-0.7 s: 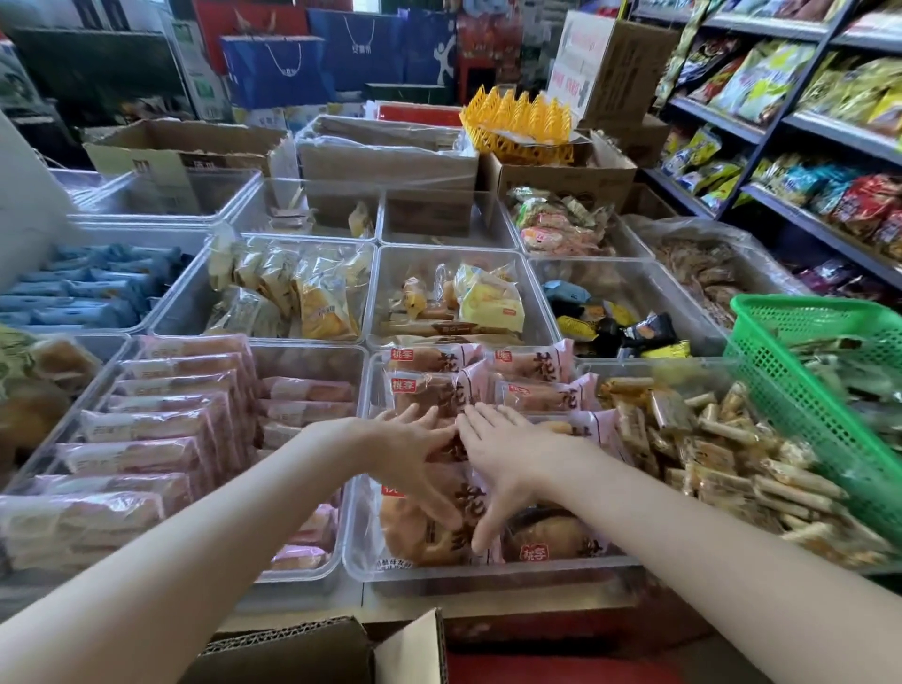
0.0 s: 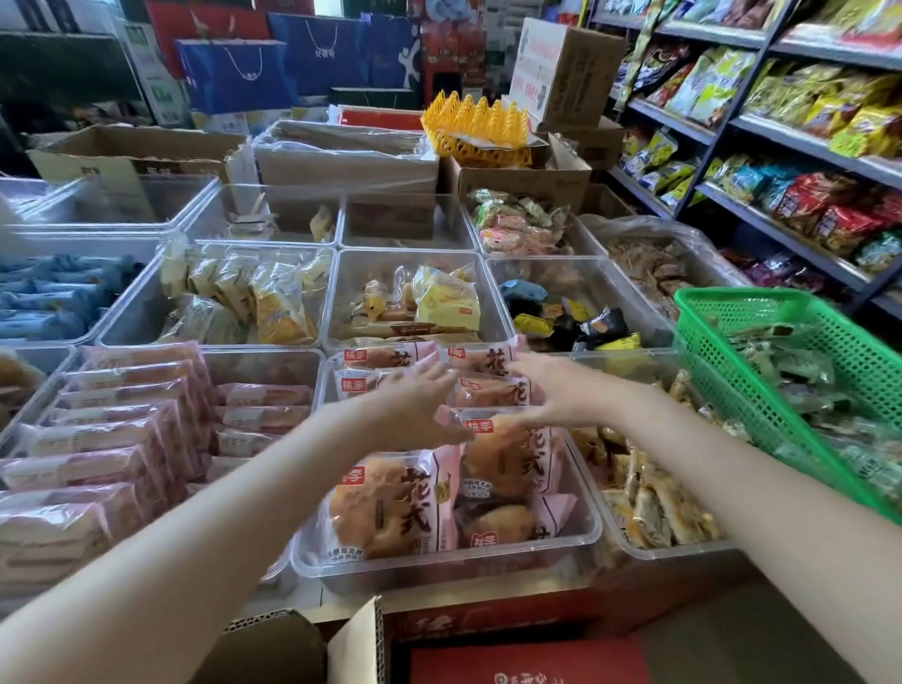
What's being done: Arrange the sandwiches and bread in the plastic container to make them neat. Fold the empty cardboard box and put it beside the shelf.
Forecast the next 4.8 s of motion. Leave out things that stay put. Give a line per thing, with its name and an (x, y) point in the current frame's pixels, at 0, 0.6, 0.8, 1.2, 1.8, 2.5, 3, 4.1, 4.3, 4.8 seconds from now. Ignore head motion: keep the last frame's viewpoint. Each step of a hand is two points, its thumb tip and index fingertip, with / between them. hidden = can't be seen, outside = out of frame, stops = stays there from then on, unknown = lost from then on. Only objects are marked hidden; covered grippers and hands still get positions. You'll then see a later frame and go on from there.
empty cardboard box with red print: (289, 652) (289, 652) (289, 652) (289, 652) (289, 652) (289, 652) (289, 652) (289, 652) (289, 652) outside
bread in pink wrapper: (390, 503) (390, 503) (390, 503) (390, 503) (390, 503) (390, 503) (372, 524) (385, 500) stops
left hand: (478, 433)/(471, 359) (506, 460)/(510, 398) (412, 414)/(403, 389) (362, 421)/(351, 389) (370, 399)/(383, 355) (371, 440)/(375, 436) (337, 508)/(350, 468) (359, 538)/(364, 404) (347, 483)/(360, 395) outside
right hand: (497, 425)/(494, 349) (538, 442)/(505, 377) (427, 508)/(415, 407) (394, 440)/(408, 376) (432, 388)/(419, 360) (416, 494)/(407, 440) (416, 528)/(396, 454) (415, 514)/(431, 389) (489, 465)/(487, 383) outside

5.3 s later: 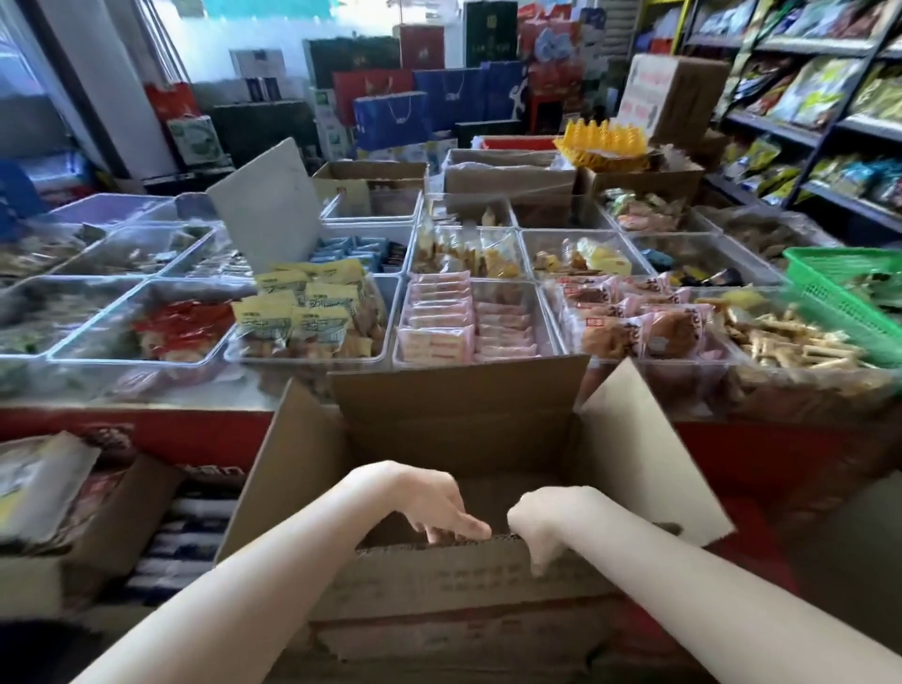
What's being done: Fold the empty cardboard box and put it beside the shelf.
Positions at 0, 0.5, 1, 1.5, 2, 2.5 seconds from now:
empty cardboard box with red print: (472, 515) (604, 565) (868, 582) outside outside outside
left hand: (490, 532)/(464, 543) (589, 520)/(584, 497) outside outside outside outside
right hand: (538, 572)/(528, 544) (718, 549)/(679, 498) outside outside outside outside

